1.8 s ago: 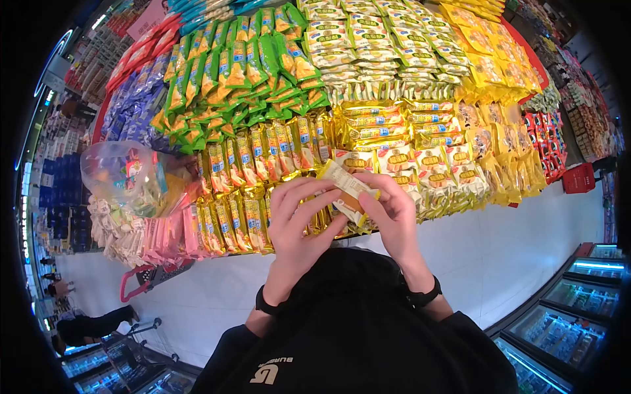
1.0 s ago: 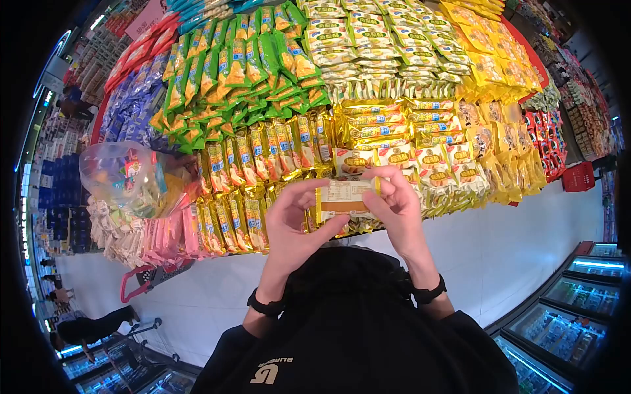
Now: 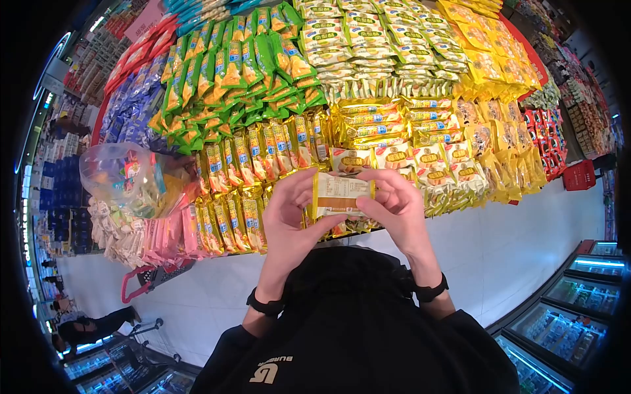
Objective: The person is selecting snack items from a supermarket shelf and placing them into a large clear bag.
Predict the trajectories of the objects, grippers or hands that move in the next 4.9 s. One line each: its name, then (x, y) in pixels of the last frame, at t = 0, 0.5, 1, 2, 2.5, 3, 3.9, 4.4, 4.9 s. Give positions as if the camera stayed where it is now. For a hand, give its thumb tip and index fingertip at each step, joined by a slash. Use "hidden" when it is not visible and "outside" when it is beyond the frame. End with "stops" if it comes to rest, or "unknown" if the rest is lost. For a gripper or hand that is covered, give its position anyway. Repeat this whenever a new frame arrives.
small white and yellow cake packet: (343, 196) (341, 199) (334, 201) (329, 199) (325, 201) (317, 216) (203, 215) (96, 181) (113, 166)
left hand: (343, 217)/(315, 170) (345, 220)/(314, 167) (341, 221)/(306, 174) (330, 211)/(310, 187) (321, 218)/(305, 199) (303, 219)/(302, 206) (166, 241)/(157, 234) (94, 195)/(85, 178) (94, 195)/(93, 191)
right hand: (358, 202)/(358, 175) (355, 206)/(355, 180) (351, 208)/(352, 186) (334, 223)/(334, 191) (328, 212)/(334, 193) (317, 220)/(319, 204) (215, 216)/(197, 206) (102, 185)/(90, 175) (117, 168)/(115, 157)

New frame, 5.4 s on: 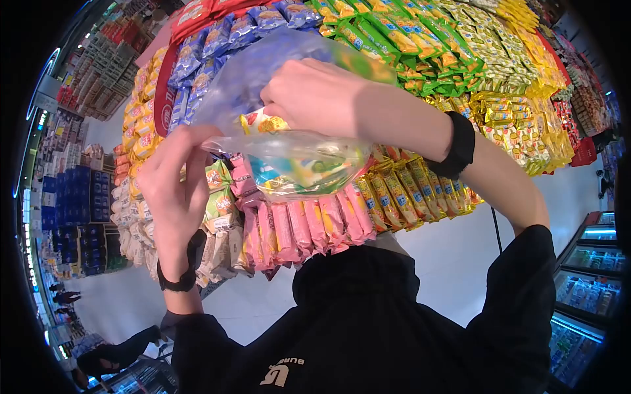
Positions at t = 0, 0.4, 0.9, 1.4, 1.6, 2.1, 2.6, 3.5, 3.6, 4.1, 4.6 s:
small white and yellow cake packet: (266, 120) (282, 112) (273, 121) (275, 92) (285, 97) (290, 125) (270, 127) (274, 115) stops
large clear plastic bag of snacks: (293, 120) (284, 123) (278, 124) (273, 96) (283, 97) (295, 113) (280, 115) (291, 112) stops
left hand: (202, 143)/(210, 134) (181, 131)/(188, 130) (165, 110)/(172, 107) (107, 102)/(122, 97) (111, 104)/(128, 100) (162, 110)/(174, 118) (150, 116)/(164, 112) (309, 195)/(309, 179) (325, 203)/(326, 190) (411, 210)/(416, 194) (509, 182)/(512, 174)
right hand: (282, 113)/(287, 105) (309, 99)/(291, 88) (327, 98)/(341, 100) outside outside (401, 41)/(395, 39) (382, 50)/(387, 48) (390, 226)/(389, 200) (388, 230)/(385, 206) (423, 231)/(420, 211) (512, 193)/(514, 178)

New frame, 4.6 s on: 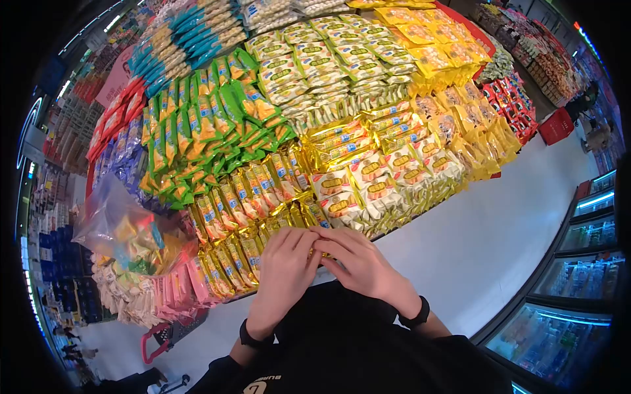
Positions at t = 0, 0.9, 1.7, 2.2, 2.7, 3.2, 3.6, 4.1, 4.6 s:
clear ivo pack of round biscuits: hidden outside outside outside outside outside outside outside (317, 14)
left hand: (317, 249)/(316, 239) (372, 226)/(365, 213) (368, 235)/(361, 214) (379, 211)/(365, 212) (378, 202)/(365, 214) (377, 207)/(365, 213) (377, 208)/(364, 214) (377, 213)/(363, 213) (358, 212)/(348, 184)
right hand: (324, 261)/(318, 245) (410, 195)/(415, 179) (410, 176)/(414, 176) (435, 155)/(439, 155) (390, 33)/(384, 14) (312, 2)/outside (316, 1)/outside outside (321, 12)/outside

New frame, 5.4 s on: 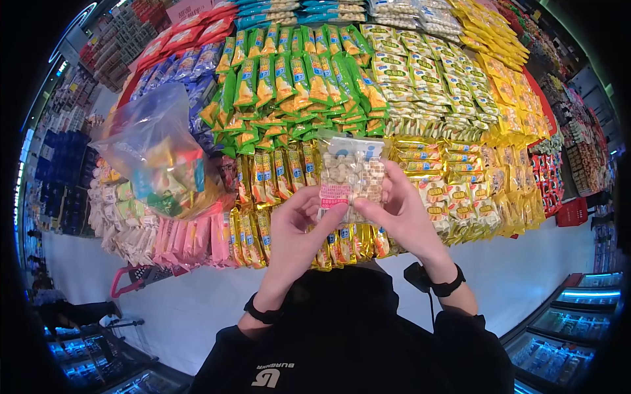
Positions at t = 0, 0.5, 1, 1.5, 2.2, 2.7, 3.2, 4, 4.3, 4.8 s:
clear ivo pack of round biscuits: (351, 177) (358, 185) (355, 188) (352, 193) (359, 237) (356, 201) (340, 189) (358, 189) stops
left hand: (342, 210)/(336, 189) (344, 217)/(337, 193) (343, 220)/(330, 189) (348, 227)/(338, 195) (326, 229)/(339, 215) (347, 232)/(335, 201) (342, 219)/(324, 193) (348, 221)/(329, 182) (345, 223)/(324, 182) (352, 232)/(330, 178)
right hand: (356, 203)/(364, 166) (357, 214)/(370, 173) (366, 212)/(374, 173) (366, 214)/(376, 180) (360, 238)/(363, 218) (355, 235)/(367, 190) (364, 206)/(388, 168) (368, 208)/(370, 173) (362, 209)/(372, 174) (372, 196)/(381, 158)

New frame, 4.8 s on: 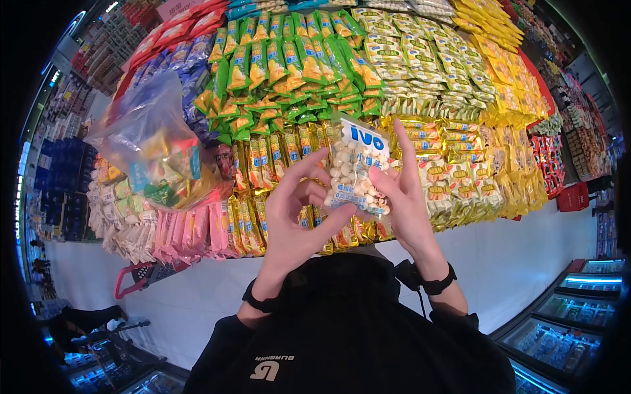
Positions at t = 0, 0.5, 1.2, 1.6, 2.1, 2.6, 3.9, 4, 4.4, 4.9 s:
clear ivo pack of round biscuits: (359, 167) (354, 177) (349, 168) (355, 158) (357, 164) (348, 157) (347, 162) (347, 161) (346, 164) (329, 152)
left hand: (352, 208)/(326, 153) (308, 179)/(333, 155) (302, 169)/(328, 156) (338, 187)/(327, 162) (342, 195)/(328, 168) (341, 191)/(325, 164) (341, 192)/(338, 180) (338, 192)/(337, 183) (330, 187)/(337, 185) (325, 185)/(318, 166)
right hand: (370, 171)/(378, 134) (391, 157)/(357, 158) (370, 180)/(364, 152) (361, 191)/(393, 121) (359, 189)/(369, 148) (356, 186)/(366, 147) (366, 186)/(371, 151) (368, 182)/(371, 152) (374, 181)/(369, 152) (367, 185)/(374, 144)

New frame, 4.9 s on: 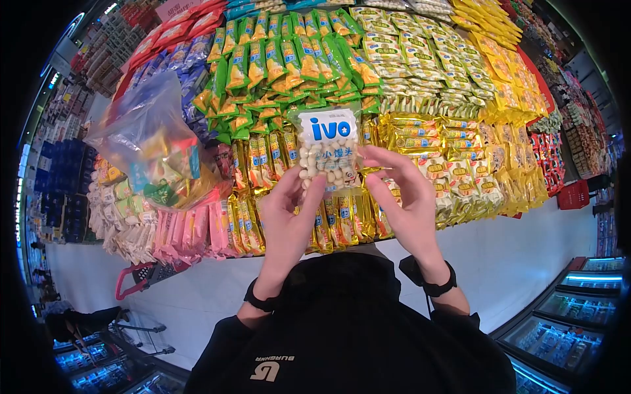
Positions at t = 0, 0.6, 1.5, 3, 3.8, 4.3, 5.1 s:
clear ivo pack of round biscuits: (328, 150) (360, 162) (357, 174) (320, 171) (347, 155) (351, 160) (356, 152)
left hand: (324, 183)/(318, 164) (339, 191)/(330, 168) (365, 214)/(346, 182) (310, 185)/(329, 167) (337, 191)/(310, 147) (340, 199)/(325, 159) (350, 203)/(338, 162)
right hand: (366, 182)/(373, 141) (365, 184)/(368, 148) (372, 171)/(358, 159) (333, 220)/(340, 172) (359, 192)/(368, 153) (361, 194)/(368, 159) (353, 206)/(371, 153)

